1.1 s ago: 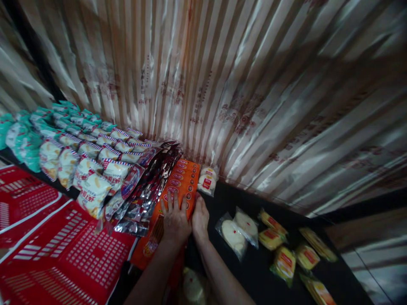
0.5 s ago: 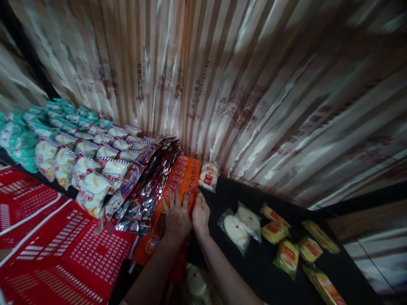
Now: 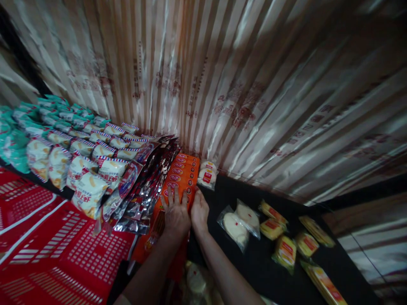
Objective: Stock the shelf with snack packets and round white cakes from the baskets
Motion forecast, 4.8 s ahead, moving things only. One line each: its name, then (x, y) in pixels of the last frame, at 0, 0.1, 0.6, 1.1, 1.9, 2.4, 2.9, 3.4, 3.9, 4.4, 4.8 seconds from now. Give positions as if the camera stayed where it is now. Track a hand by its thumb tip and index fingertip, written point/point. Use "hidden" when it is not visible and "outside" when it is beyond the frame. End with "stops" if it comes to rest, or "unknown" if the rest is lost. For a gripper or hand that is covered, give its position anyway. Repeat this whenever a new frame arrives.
left hand: (185, 204)/(185, 191) (185, 205)/(185, 191) (195, 209)/(186, 193) (194, 212)/(185, 195) (193, 211)/(185, 193) (194, 208)/(186, 191) (186, 205)/(185, 191) (186, 205)/(185, 190) (192, 208)/(185, 188) stops
right hand: (199, 191)/(194, 187) (199, 191)/(193, 187) (180, 181)/(178, 171) (173, 174)/(173, 168) (173, 172)/(173, 166) (195, 185)/(193, 180) (193, 191)/(190, 187) (191, 190)/(189, 186) (184, 181)/(185, 174) (179, 182)/(181, 174) (182, 179)/(180, 175)

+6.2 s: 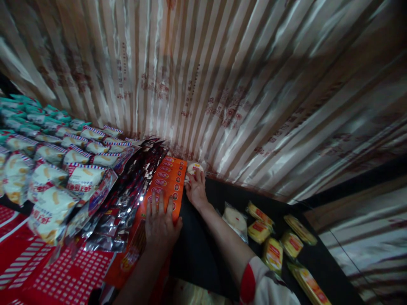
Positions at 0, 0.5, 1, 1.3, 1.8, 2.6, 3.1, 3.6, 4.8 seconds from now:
orange snack packet: (151, 218) (154, 209) (154, 213) stops
wrapped round white cake: hidden hidden hidden hidden hidden hidden outside outside (195, 188)
left hand: (179, 217)/(171, 196) (183, 218)/(171, 193) (186, 234)/(189, 218) outside outside unknown
right hand: (187, 184)/(186, 174) (186, 183)/(185, 176) (205, 243)/(201, 227) outside outside unknown

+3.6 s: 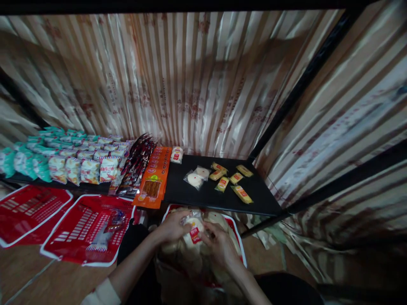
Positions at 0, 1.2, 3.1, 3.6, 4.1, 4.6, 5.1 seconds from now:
wrapped round white cake: (194, 234) (178, 161) stops
wrapped round white cake: hidden hidden hidden hidden (180, 214) (193, 216) (185, 202)
left hand: (189, 224)/(193, 218) (179, 164)/(179, 163) unknown
right hand: (201, 232)/(198, 224) (181, 163)/(181, 164) (183, 224)/(177, 223) (178, 221)/(174, 221) (181, 215)/(178, 210) (201, 210)/(198, 216) (191, 203)/(191, 206)

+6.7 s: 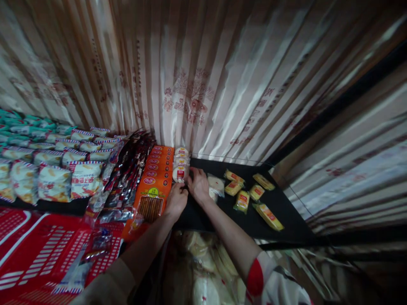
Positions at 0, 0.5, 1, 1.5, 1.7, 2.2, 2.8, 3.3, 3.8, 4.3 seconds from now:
wrapped round white cake: hidden hidden hidden (204, 266) (199, 270) (189, 209) (181, 185) (181, 181) (180, 177) (180, 176)
left hand: (185, 191)/(185, 184) (190, 262)/(196, 252) (187, 255)/(188, 246) (200, 271)/(210, 265) (194, 250)/(197, 240) (186, 225)/(186, 210) (183, 207)/(184, 188) (181, 204)/(183, 187) (181, 199)/(182, 182) (182, 196)/(186, 182)
right hand: (189, 177)/(189, 171) (211, 244)/(203, 237) outside/(210, 295) (210, 280)/(205, 257) (205, 266)/(202, 259) (196, 208)/(196, 204) (188, 183)/(188, 182) (185, 183)/(188, 177) (184, 179)/(188, 176) (187, 179)/(190, 174)

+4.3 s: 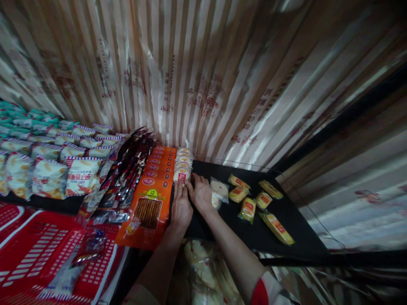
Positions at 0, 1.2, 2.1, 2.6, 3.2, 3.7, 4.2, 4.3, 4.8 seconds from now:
wrapped round white cake: hidden (216, 280) (203, 210) (183, 189) stops
wrapped round white cake: (215, 200) (215, 200) (215, 200) (215, 200) (215, 200) (215, 200) (215, 200) (213, 205) (223, 217)
wrapped round white cake: (219, 189) (219, 189) (219, 189) (219, 189) (219, 189) (218, 187) (224, 195) (226, 199) (263, 200)
left hand: (182, 199)/(187, 185) (209, 265)/(213, 264) (191, 222)/(199, 208) (180, 211)/(187, 199) (181, 209)/(185, 197) (185, 210)/(191, 199) (200, 218)/(206, 209) (207, 222)/(210, 209) (219, 237)/(221, 223)
right hand: (189, 182)/(193, 176) (234, 293)/(225, 272) (212, 207)/(210, 209) (191, 185)/(190, 185) (189, 182)/(189, 182) (212, 196)/(211, 189) (232, 207)/(226, 203) (236, 213)/(229, 209) (272, 220)/(268, 212)

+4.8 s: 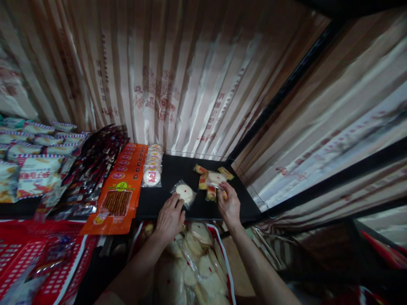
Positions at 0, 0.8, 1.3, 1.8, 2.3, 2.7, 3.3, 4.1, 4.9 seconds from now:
wrapped round white cake: (184, 194) (177, 203) (175, 196) (163, 198) (151, 182) stops
left hand: (182, 211)/(185, 201) (165, 210)/(171, 200) (166, 200)/(165, 185) (159, 194)/(157, 180) (153, 198)/(155, 184) (153, 200)/(153, 185) (154, 199)/(153, 185) (156, 195)/(159, 185) (177, 252)/(183, 236)
right hand: (220, 191)/(218, 187) (180, 212)/(179, 200) (185, 197)/(181, 195) (168, 197)/(169, 195) (157, 184)/(157, 185) (159, 184)/(160, 180) (158, 183)/(160, 180) (169, 193)/(170, 188) (197, 265)/(195, 254)

